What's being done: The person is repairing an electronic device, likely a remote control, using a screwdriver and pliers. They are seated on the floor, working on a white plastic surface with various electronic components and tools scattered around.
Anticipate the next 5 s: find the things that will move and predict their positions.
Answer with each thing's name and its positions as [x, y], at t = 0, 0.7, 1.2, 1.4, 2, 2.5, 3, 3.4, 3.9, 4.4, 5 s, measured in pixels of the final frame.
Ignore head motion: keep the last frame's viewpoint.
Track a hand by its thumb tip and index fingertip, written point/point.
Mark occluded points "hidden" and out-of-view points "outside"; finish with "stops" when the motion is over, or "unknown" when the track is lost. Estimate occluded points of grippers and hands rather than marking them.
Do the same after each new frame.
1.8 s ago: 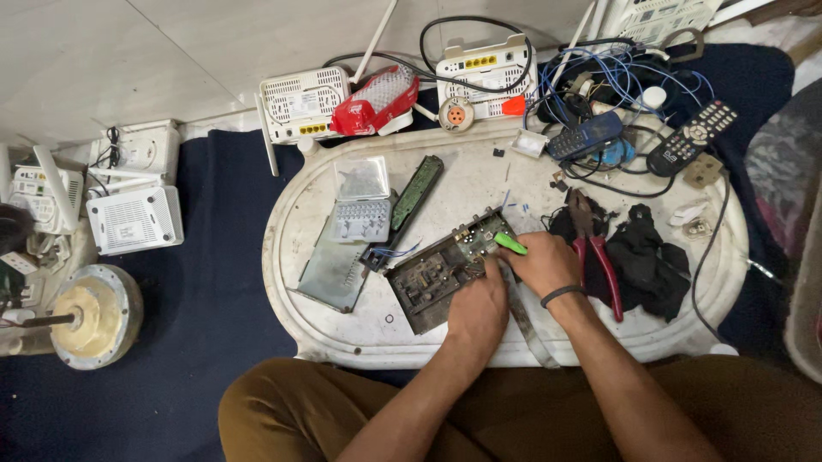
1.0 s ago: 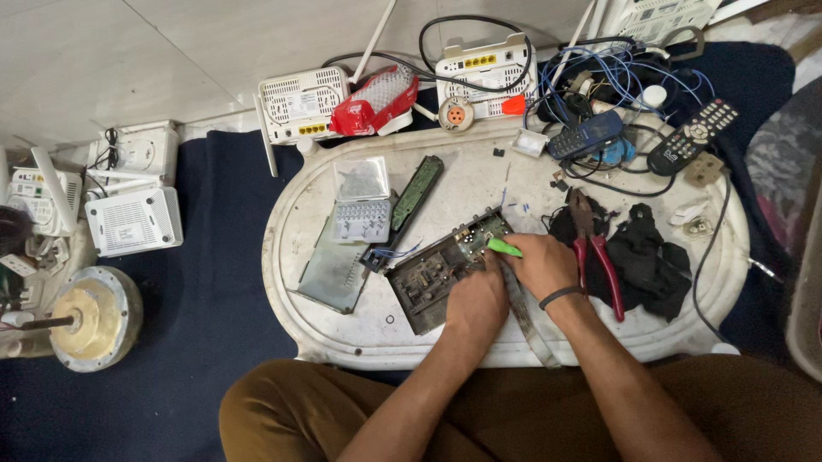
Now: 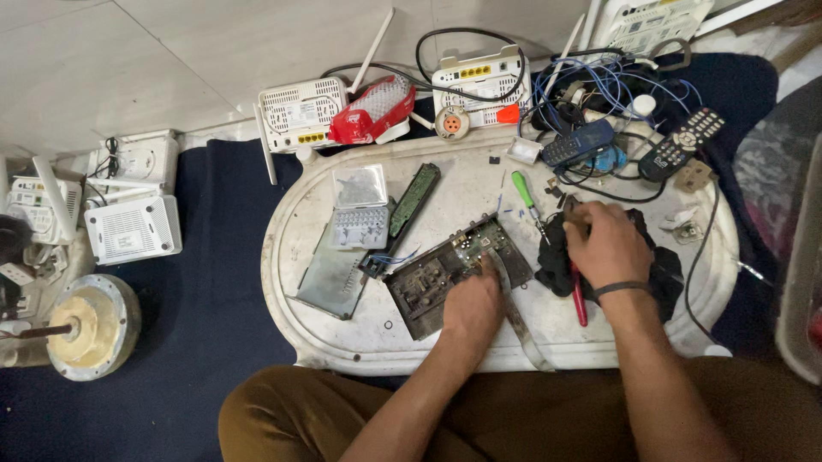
green-handled screwdriver: [529, 203] [519, 208] [501, 240] [497, 238] [492, 244] [492, 246] [489, 245] [495, 242] [488, 248] [477, 246] [498, 243]
left hand: [487, 296]/[479, 250] [486, 291]/[476, 247] [489, 287]/[482, 251] [490, 288]/[481, 250] [490, 291]/[480, 250] [489, 293]/[489, 255] [491, 287]/[491, 264] [488, 285]/[490, 256] [490, 283]/[493, 264] [493, 287]/[486, 293] [494, 287]/[492, 267]
right hand: [570, 230]/[581, 215] [551, 225]/[553, 219] [515, 225]/[512, 214] [506, 228]/[505, 223] [499, 234]/[498, 226] [496, 233]/[497, 226] [491, 234]/[492, 227] [501, 230]/[502, 222] [492, 239]/[491, 228] [479, 247]/[479, 234] [503, 231]/[504, 220]

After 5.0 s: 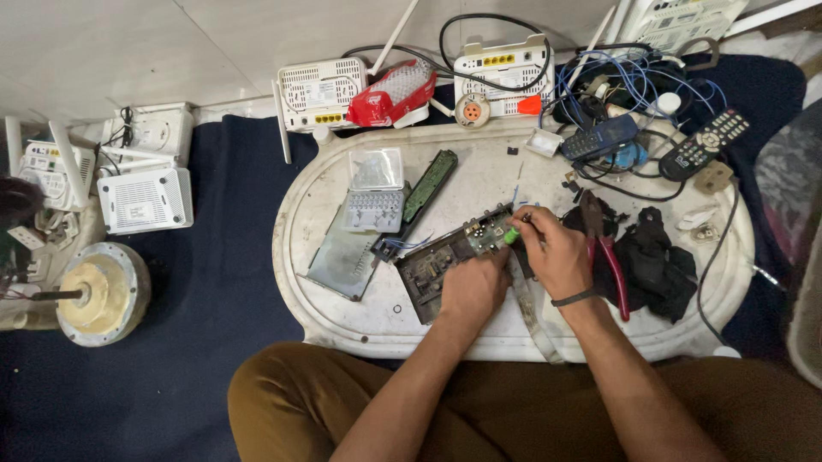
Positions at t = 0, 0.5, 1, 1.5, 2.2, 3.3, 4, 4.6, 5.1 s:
green-handled screwdriver: [514, 232] [516, 234] [513, 235] [510, 235] [524, 228] [506, 230] [531, 239] [519, 248] [521, 245]
left hand: [505, 277]/[504, 257] [504, 273]/[503, 259] [503, 273]/[504, 258] [502, 275]/[498, 253] [503, 275]/[504, 260] [507, 276]/[506, 265] [493, 255]/[492, 244] stops
right hand: [520, 220]/[521, 209] [521, 222]/[521, 213] [515, 225]/[514, 217] [512, 222]/[512, 215] [533, 210]/[533, 204] [514, 222]/[512, 213] [512, 243]/[532, 247] [504, 258]/[518, 256] [512, 249]/[524, 252]

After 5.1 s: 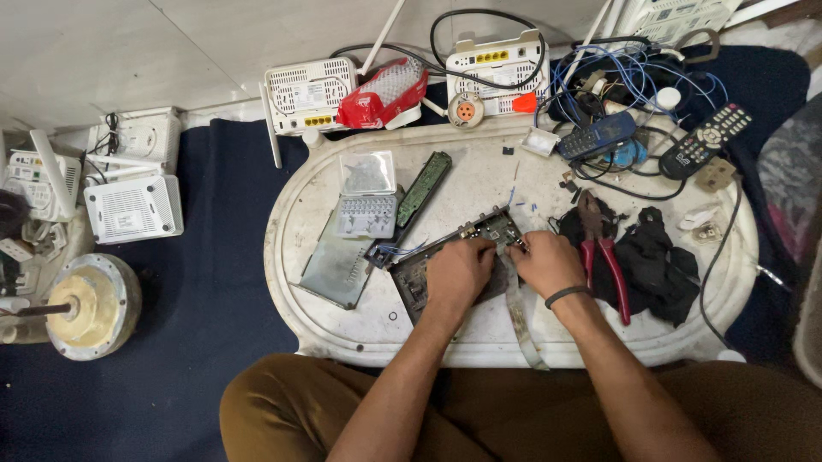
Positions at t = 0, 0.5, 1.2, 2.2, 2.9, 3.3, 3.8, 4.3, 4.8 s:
right hand: [509, 248]/[522, 251] [507, 249]/[520, 249] [504, 247]/[517, 243] [514, 256]/[507, 237] [521, 255]/[519, 250] [521, 254]/[516, 253] [520, 251]/[525, 249] [508, 241]/[510, 241] [518, 251]/[518, 249]

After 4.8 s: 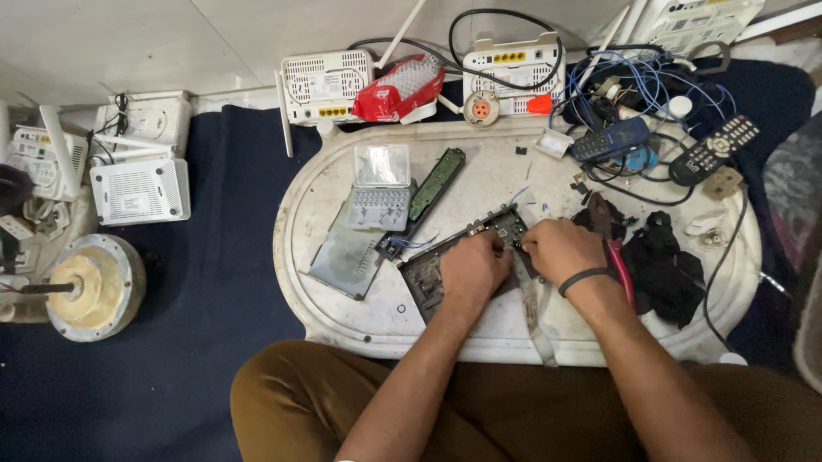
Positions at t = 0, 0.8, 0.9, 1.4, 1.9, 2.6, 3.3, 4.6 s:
right hand: [528, 247]/[527, 245] [539, 244]/[537, 241] [535, 246]/[534, 243] [532, 246]/[528, 246] [533, 236]/[534, 238] [530, 237]/[533, 237] [527, 247]/[526, 243] [520, 229]/[521, 229]

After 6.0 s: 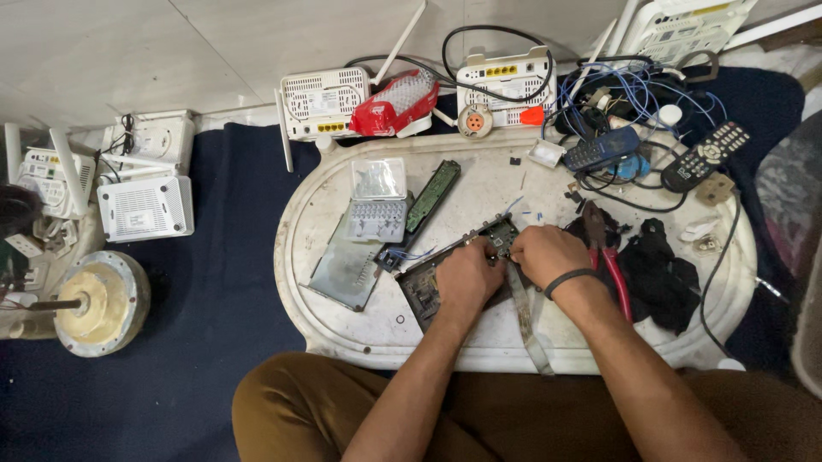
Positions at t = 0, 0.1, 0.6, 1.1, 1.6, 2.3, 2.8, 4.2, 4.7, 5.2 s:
green-handled screwdriver: [510, 257] hidden hidden hidden [532, 260] [533, 267] [537, 266] [532, 243] [540, 252] [539, 253]
flat grey ribbon cable: [524, 317] [524, 318] [525, 318] [524, 316] [521, 317] [515, 312] [519, 310] [523, 293] [512, 293] [514, 294]
left hand: [503, 263]/[491, 255] [503, 263]/[490, 255] [498, 261]/[491, 254] [503, 261]/[491, 255] [498, 258]/[487, 246] [491, 258]/[489, 248] [491, 256]/[491, 248] [508, 241]/[509, 240] [507, 239]/[505, 234] [504, 234]/[504, 233]
right hand: [516, 257]/[516, 256] [519, 255]/[518, 255] [503, 238]/[505, 239] [520, 237]/[521, 235] [508, 264]/[530, 249] [512, 277]/[526, 276] [517, 275]/[529, 277] [510, 251]/[512, 249] [513, 244]/[512, 244] [516, 243]/[509, 245]

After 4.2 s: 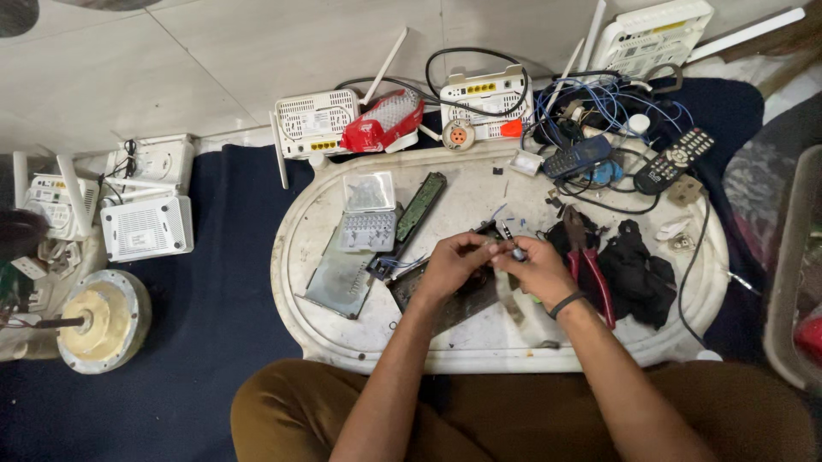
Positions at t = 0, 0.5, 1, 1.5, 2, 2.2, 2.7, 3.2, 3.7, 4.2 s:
flat grey ribbon cable: [509, 299] [498, 299] [500, 299] [502, 298] [491, 298] [528, 297] [526, 303] [518, 311] stops
left hand: [493, 250]/[494, 248] [491, 247]/[490, 243] [487, 242]/[488, 241] [490, 247]/[491, 241] [492, 249]/[494, 247] [489, 255]/[492, 247] [473, 262]/[476, 256] stops
right hand: [495, 258]/[497, 257] [497, 252]/[496, 252] [499, 250]/[493, 253] [501, 245]/[500, 250] [501, 240]/[501, 252] [501, 240]/[502, 241] [494, 262]/[503, 257] stops

